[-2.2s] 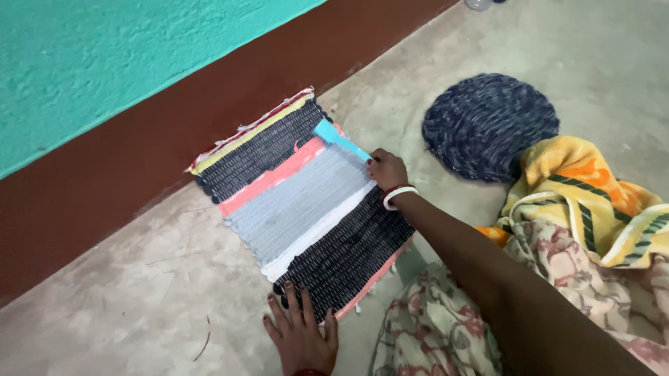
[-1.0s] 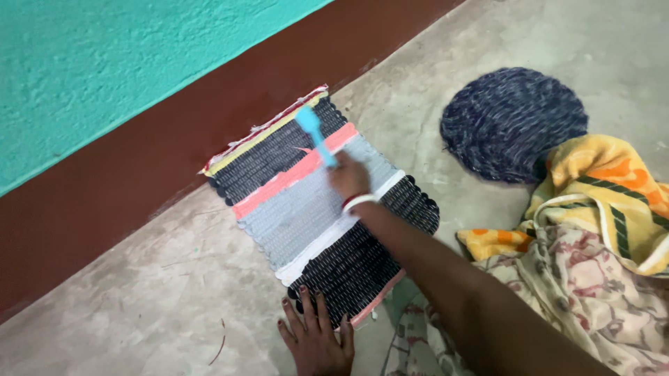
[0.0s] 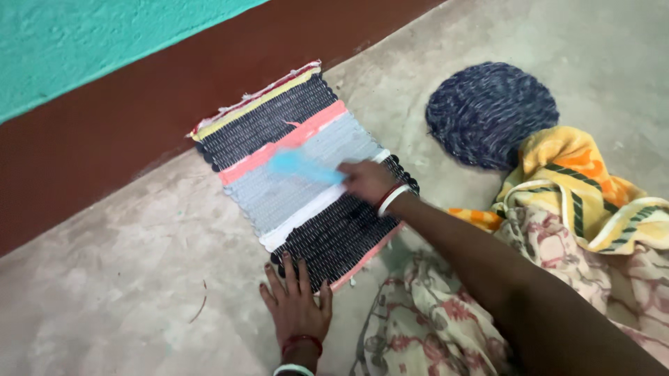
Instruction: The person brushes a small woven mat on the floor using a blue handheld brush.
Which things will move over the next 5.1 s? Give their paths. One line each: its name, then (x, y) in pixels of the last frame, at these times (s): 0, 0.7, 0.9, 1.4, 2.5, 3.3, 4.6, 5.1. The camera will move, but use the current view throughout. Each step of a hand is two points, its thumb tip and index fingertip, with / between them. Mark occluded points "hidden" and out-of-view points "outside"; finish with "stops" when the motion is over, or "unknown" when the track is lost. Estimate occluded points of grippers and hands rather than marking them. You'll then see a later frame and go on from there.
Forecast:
blue handheld brush: (305, 168) (390, 126) (278, 213) (312, 162) (362, 214) (465, 187) (346, 287) (367, 263)
left hand: (324, 283)/(298, 260) (323, 281)/(297, 258) (324, 280)/(298, 257) (325, 280)/(299, 257) (322, 278)/(297, 256) (321, 276)/(295, 255) (350, 335)/(302, 304) (349, 317)/(309, 287)
right hand: (344, 187)/(340, 176) (396, 166)/(398, 162) (327, 217)/(326, 207) (355, 185)/(350, 177) (422, 214)/(412, 203) (489, 220)/(485, 206) (399, 274)/(392, 266) (410, 237)/(404, 231)

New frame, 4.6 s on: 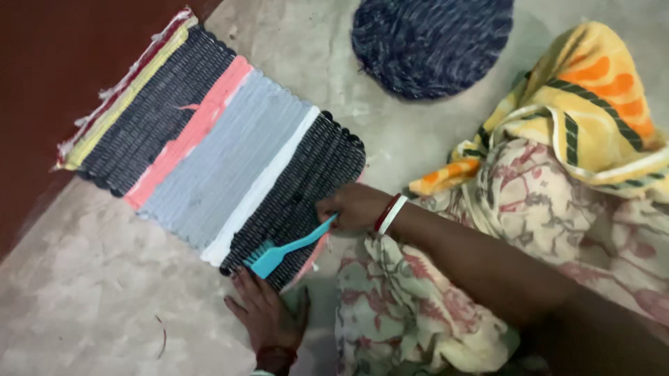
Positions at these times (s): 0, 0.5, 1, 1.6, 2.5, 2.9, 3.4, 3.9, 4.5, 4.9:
blue handheld brush: (289, 248) (304, 221) (289, 179) (253, 209) (279, 81) (221, 97) (175, 144) (179, 188) (216, 185) (280, 135)
left hand: (305, 292)/(252, 273) (302, 276)/(257, 256) (302, 243)/(264, 218) (287, 258)/(257, 228) (286, 259)/(257, 232) (283, 262)/(269, 231) (284, 262)/(267, 230) (284, 261)/(266, 229) (285, 254)/(267, 225) (285, 256)/(268, 227)
right hand: (338, 225)/(331, 219) (342, 188)/(335, 184) (325, 175)/(321, 169) (294, 189)/(298, 188) (288, 112)/(284, 117) (261, 106)/(258, 107) (219, 144)/(220, 142) (227, 178)/(225, 175) (260, 179)/(259, 173) (307, 142)/(311, 138)

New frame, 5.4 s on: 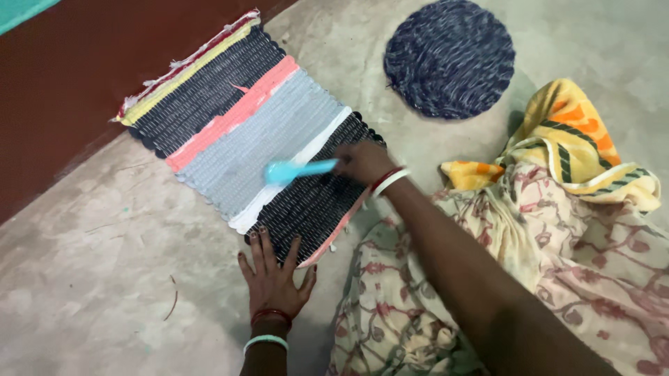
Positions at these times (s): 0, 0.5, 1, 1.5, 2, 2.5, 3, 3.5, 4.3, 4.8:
blue handheld brush: (300, 171) (290, 218) (288, 219) (315, 203) (306, 181) (288, 165) (292, 127) (319, 77) (184, 157) (269, 67)
right hand: (335, 170)/(339, 165) (327, 201)/(326, 196) (333, 190)/(321, 188) (360, 179)/(351, 177) (358, 179)/(346, 175) (338, 176)/(324, 163) (332, 154)/(323, 142) (337, 115)/(332, 105) (238, 155)/(228, 146) (293, 100)/(289, 89)

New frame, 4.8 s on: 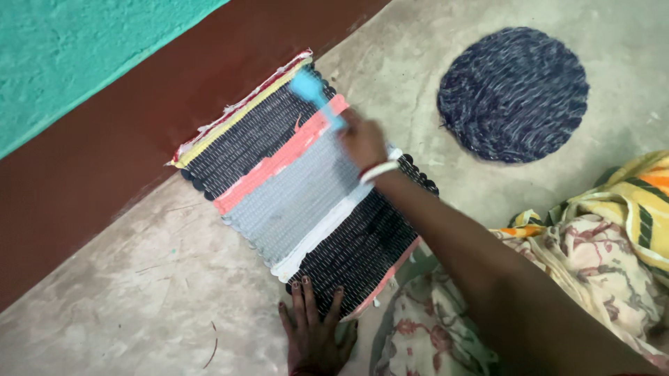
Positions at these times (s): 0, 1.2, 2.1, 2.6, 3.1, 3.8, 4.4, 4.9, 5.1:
blue handheld brush: (318, 99) (374, 120) (343, 231) (339, 256) (364, 277) (417, 212) (422, 190) (420, 188) (381, 215)
left hand: (354, 322)/(338, 286) (355, 318)/(339, 281) (350, 288)/(288, 253) (353, 300)/(288, 246) (357, 304)/(292, 248) (358, 305)/(291, 252) (358, 297)/(304, 258) stops
right hand: (341, 133)/(337, 120) (398, 154)/(392, 146) (383, 239)/(379, 229) (385, 255)/(378, 246) (410, 261)/(401, 254) (453, 202)/(448, 201) (456, 186)/(451, 185) (451, 170)/(446, 169) (428, 201)/(410, 192)

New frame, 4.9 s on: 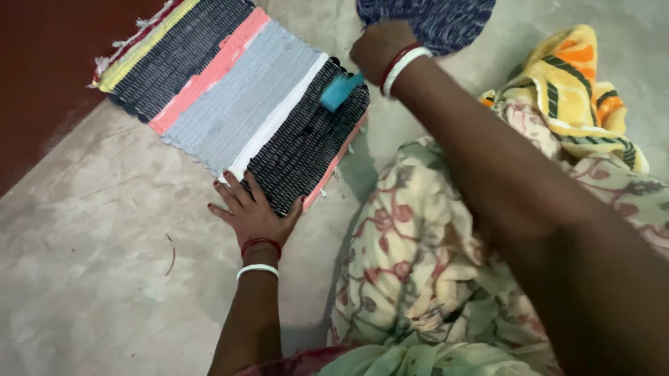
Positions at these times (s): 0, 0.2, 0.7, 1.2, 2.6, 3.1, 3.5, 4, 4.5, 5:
blue handheld brush: (343, 89) (310, 119) (325, 87) (330, 76) (194, 126) (171, 100) (257, 3) (260, 34) (293, 55) (311, 98)
left hand: (299, 200)/(243, 172) (299, 200)/(244, 172) (299, 201)/(243, 173) (298, 201)/(242, 170) (256, 179)/(209, 156) (257, 180)/(211, 156) (259, 179)/(213, 157) (257, 177)/(213, 155) (256, 179)/(211, 156) (256, 183)/(212, 160)
right hand: (366, 64)/(364, 67) (350, 97)/(333, 93) (353, 85)/(346, 81) (359, 100)/(353, 90) (248, 115)/(237, 106) (223, 92)/(219, 86) (277, 31)/(274, 25) (288, 56)/(287, 47) (318, 82)/(317, 73) (346, 113)/(340, 105)

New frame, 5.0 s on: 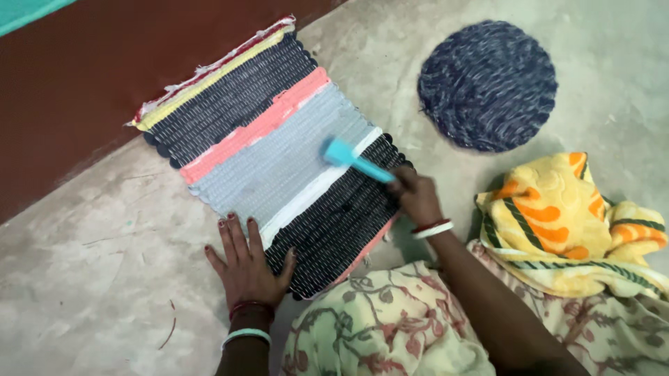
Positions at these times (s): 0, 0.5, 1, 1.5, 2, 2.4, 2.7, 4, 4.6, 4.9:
blue handheld brush: (359, 163) (379, 169) (395, 212) (327, 202) (277, 189) (242, 181) (299, 116) (295, 69) (306, 83) (177, 165)
left hand: (290, 250)/(247, 218) (270, 251)/(247, 222) (267, 250)/(245, 219) (269, 253)/(244, 221) (269, 253)/(246, 221) (267, 253)/(245, 221) (266, 253)/(244, 221) (270, 253)/(247, 222) (273, 250)/(257, 228) (265, 251)/(254, 225)
right hand: (393, 185)/(388, 175) (411, 196)/(405, 190) (433, 222)/(421, 216) (375, 212)/(367, 205) (328, 194)/(323, 186) (292, 201)/(284, 190) (328, 148)/(326, 141) (316, 102)/(316, 92) (307, 126)/(307, 115) (228, 171)/(222, 161)

